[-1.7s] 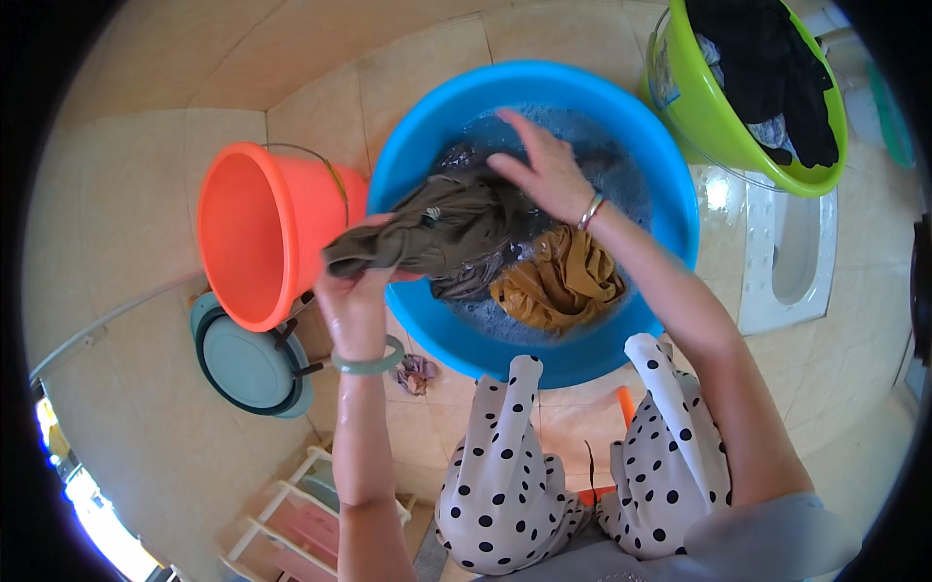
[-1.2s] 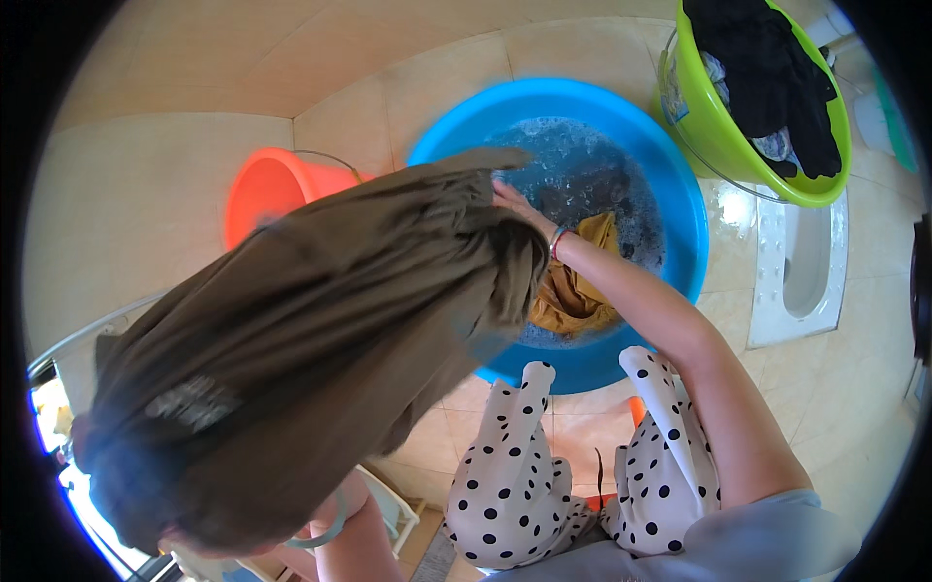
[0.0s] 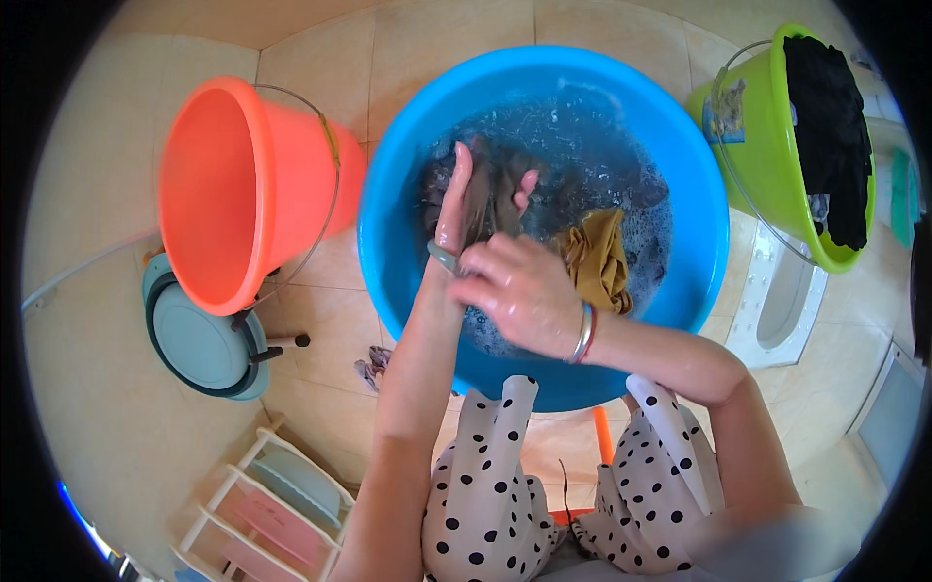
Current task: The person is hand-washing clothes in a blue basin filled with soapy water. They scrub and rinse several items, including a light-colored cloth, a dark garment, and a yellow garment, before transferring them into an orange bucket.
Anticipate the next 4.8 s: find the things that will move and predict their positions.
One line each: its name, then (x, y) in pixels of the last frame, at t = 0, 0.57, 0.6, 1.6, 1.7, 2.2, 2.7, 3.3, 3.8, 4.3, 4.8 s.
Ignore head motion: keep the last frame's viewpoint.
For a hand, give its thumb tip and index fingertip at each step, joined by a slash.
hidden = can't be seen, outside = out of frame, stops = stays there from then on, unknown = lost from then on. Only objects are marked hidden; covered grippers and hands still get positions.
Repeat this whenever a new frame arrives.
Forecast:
gray-brown garment: (488, 196) (462, 230) (488, 215) (484, 194) (487, 188) (489, 175) (475, 203) (505, 180) (499, 191) (479, 236) (486, 208)
left hand: (452, 148)/(507, 145) (439, 197)/(464, 181) (448, 191)/(471, 179) (440, 164)/(486, 166) (433, 169)/(469, 163) (423, 181)/(455, 166) (467, 161)/(489, 159) (497, 176)/(514, 191) (454, 223)/(443, 211) (424, 170)/(480, 157) (442, 199)/(462, 181)
right hand: (473, 293)/(464, 289) (448, 196)/(459, 191) (470, 179)/(483, 176) (414, 313)/(428, 307) (417, 289)/(436, 286) (540, 156)/(549, 142) (449, 299)/(447, 292) (551, 156)/(554, 163) (534, 199)/(529, 173) (453, 342)/(422, 321) (430, 256)/(442, 250)

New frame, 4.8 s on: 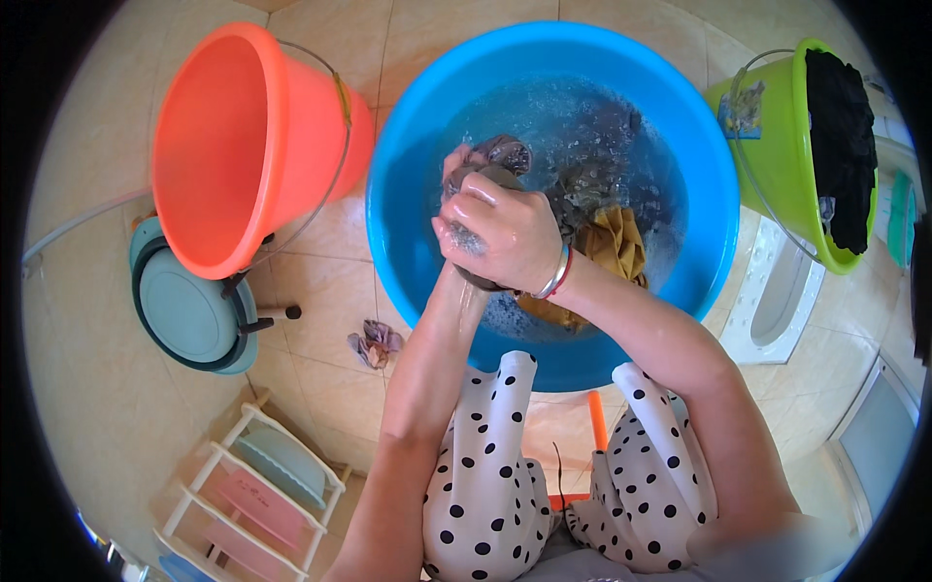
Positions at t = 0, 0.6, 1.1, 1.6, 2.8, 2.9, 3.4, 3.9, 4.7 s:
gray-brown garment: (502, 178) (481, 170) (494, 211) (491, 182) (481, 207) (476, 194) (504, 210) (497, 176) (572, 217)
left hand: (455, 166)/(476, 150) (420, 185)/(448, 176) (443, 153)/(482, 148) (440, 158)/(461, 160) (423, 149)/(464, 138) (411, 148)/(466, 134) (441, 168)/(465, 162) (467, 194)/(460, 190) (513, 216)/(545, 197)
right hand: (443, 222)/(458, 216) (523, 149)/(534, 114) (451, 306)/(442, 282) (426, 246)/(445, 238) (426, 316)/(416, 296) (411, 296)/(412, 278) (497, 154)/(507, 157) (555, 180)/(539, 146) (622, 163)/(606, 135)

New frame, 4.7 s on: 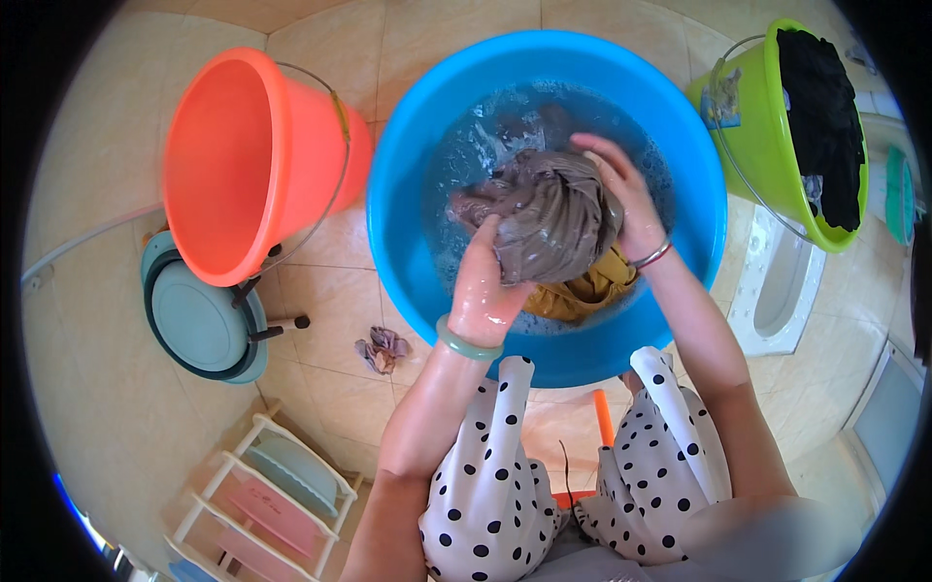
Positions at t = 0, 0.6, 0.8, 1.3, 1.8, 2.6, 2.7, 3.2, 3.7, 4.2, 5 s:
gray-brown garment: (546, 215) (552, 254) (548, 236) (541, 226) (554, 251) (231, 163) (172, 182) (260, 156) stops
mustard-yellow garment: (582, 292) (582, 292) (582, 292) (582, 292) (582, 292) (582, 292) (567, 274) (517, 263) (476, 189) (512, 223) (508, 187)
left hand: (496, 221)/(525, 200) (518, 210)/(559, 203) (494, 214)/(542, 203) (541, 227)/(513, 211) (573, 290)/(582, 272) (179, 215)/(213, 161) (145, 239)/(172, 187) (489, 255)/(464, 198) (525, 263)/(519, 239) (580, 317)/(578, 298) (456, 162)/(487, 153)
right hand: (593, 161)/(578, 138) (589, 189)/(539, 170) (562, 199)/(566, 161) (559, 187)/(563, 170) (558, 198)/(525, 191) (547, 204)/(553, 183) (561, 226)/(569, 200) (487, 199)/(472, 205) (602, 202)/(611, 202) (544, 190)/(532, 175) (470, 251)/(479, 238)

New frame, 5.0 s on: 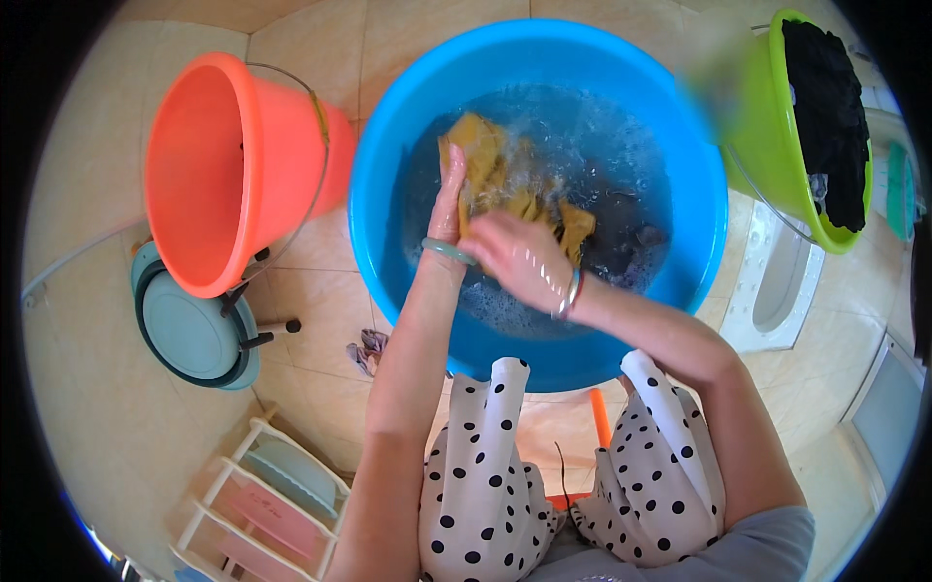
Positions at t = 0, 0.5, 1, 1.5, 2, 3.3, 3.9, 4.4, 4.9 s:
mustard-yellow garment: (505, 186) (511, 227) (499, 217) (508, 218) (461, 236) (508, 197) (495, 235) (493, 217) (467, 196)
left hand: (450, 153)/(483, 143) (475, 190)/(508, 178) (451, 192)/(442, 172) (446, 176)/(490, 165) (349, 189)/(427, 144) (469, 174)/(509, 162) (444, 226)/(463, 204) (412, 217)/(441, 207) (443, 202)/(419, 201)
right hand: (465, 249)/(475, 234) (449, 203)/(460, 205) (525, 190)/(531, 169) (415, 294)/(430, 288) (551, 143)/(531, 152) (451, 318)/(456, 309) (523, 165)/(510, 181) (559, 151)/(580, 166) (492, 175)/(496, 119)

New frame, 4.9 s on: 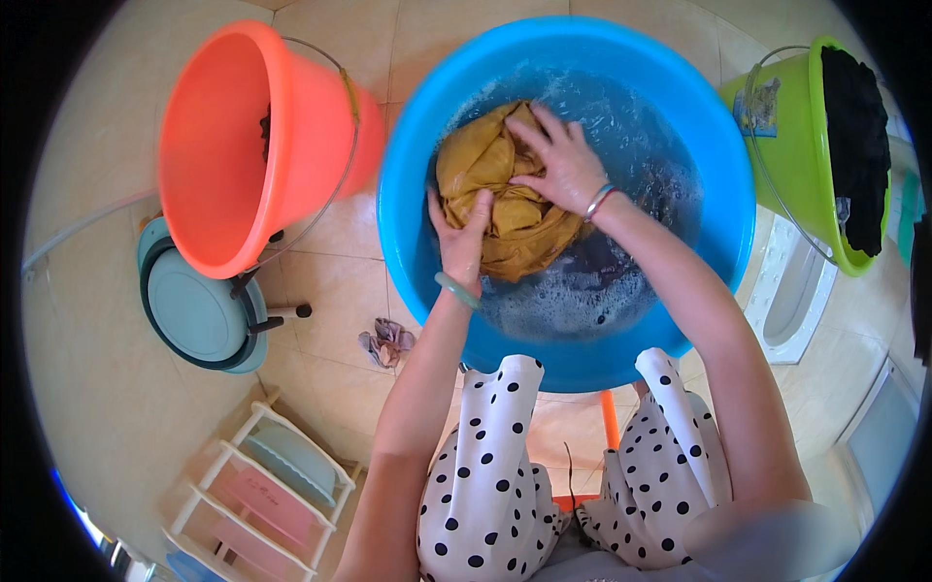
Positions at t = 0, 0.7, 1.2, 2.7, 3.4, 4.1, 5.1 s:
mustard-yellow garment: (504, 192) (522, 200) (531, 224) (527, 210) (495, 187) (534, 216) (518, 187)
left hand: (470, 196)/(442, 193) (474, 157)/(513, 153) (478, 180)/(504, 172) (480, 172)/(503, 162) (450, 173)/(487, 151) (495, 188)/(508, 174) (485, 172)/(513, 159)
right hand: (521, 172)/(529, 114) (446, 310)/(462, 289) (493, 150)/(505, 153) (512, 140)/(527, 134) (464, 234)/(489, 231) (526, 143)/(539, 147) (430, 290)/(453, 271)

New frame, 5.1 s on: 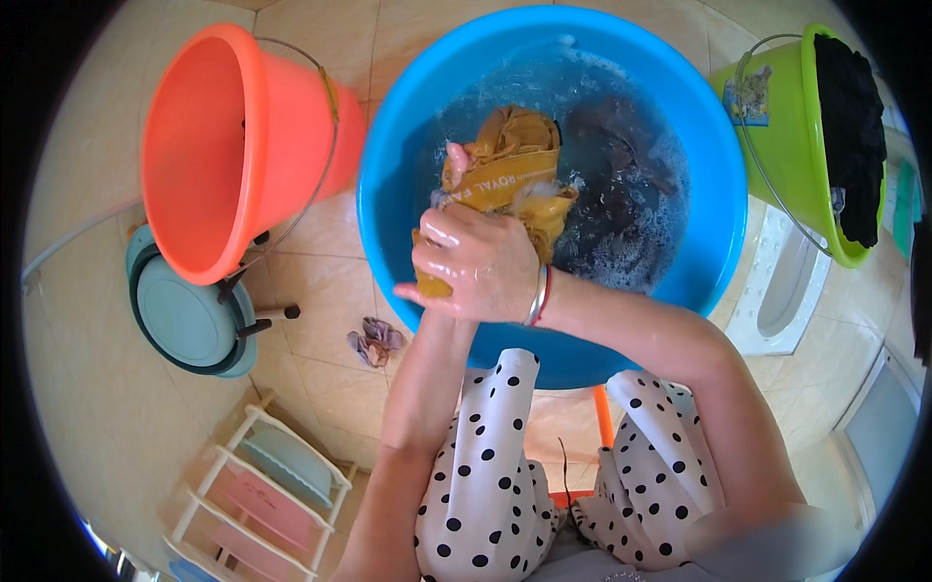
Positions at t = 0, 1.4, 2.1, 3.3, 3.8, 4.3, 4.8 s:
mustard-yellow garment: (502, 182) (492, 191) (493, 203) (508, 197) (467, 181) (490, 180) (507, 171)
left hand: (469, 167)/(498, 153) (457, 166)/(487, 149) (428, 185)/(434, 164) (430, 173)/(450, 159) (423, 175)/(469, 153) (448, 174)/(483, 159) (515, 177)/(494, 152)
right hand: (416, 288)/(438, 268) (408, 287)/(422, 273) (527, 173)/(512, 150) (533, 141)/(545, 130) (458, 244)/(472, 227) (408, 272)/(427, 262) (563, 116)/(565, 121)

